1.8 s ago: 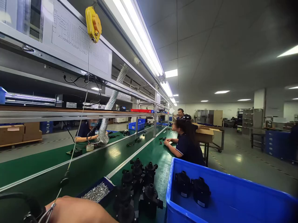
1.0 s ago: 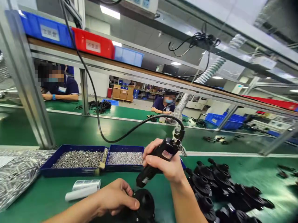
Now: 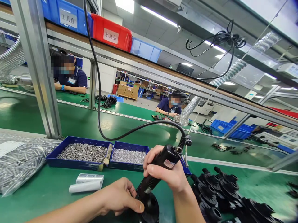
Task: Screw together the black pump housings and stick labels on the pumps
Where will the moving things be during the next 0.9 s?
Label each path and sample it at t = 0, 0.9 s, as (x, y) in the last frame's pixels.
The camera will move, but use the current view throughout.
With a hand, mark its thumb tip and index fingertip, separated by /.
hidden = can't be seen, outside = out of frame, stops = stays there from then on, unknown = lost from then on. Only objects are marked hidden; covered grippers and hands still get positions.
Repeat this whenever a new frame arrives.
right hand: (147, 168)/(149, 162) (154, 189)/(152, 177)

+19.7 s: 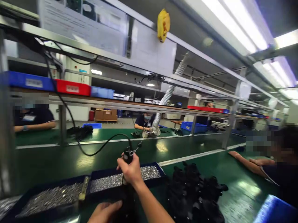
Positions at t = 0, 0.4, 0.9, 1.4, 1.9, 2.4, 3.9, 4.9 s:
black electric screwdriver: (128, 165) (120, 176) (114, 176) (112, 175) (113, 175) (114, 175) (137, 183) (137, 183)
black pump housing: hidden (128, 217) (130, 216) (131, 215) (130, 216) (128, 217) outside outside
right hand: (117, 160)/(123, 158) (120, 161)/(125, 158) (111, 166)/(117, 163) (109, 169)/(114, 165) (109, 170)/(115, 164) (110, 169)/(115, 165) outside outside

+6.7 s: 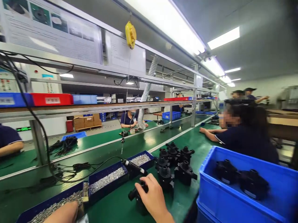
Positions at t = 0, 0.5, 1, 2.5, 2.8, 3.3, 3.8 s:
black pump housing: (141, 195) (142, 183) (132, 186) stops
curled white label sheet: (84, 219) outside outside (123, 213) (123, 214) (122, 214) (122, 218)
right hand: (139, 183)/(139, 180) (137, 182)/(145, 186) (140, 185)/(138, 180) (132, 203)/(132, 205) (132, 205)/(132, 207) (133, 203)/(131, 204) (131, 207)/(126, 197)

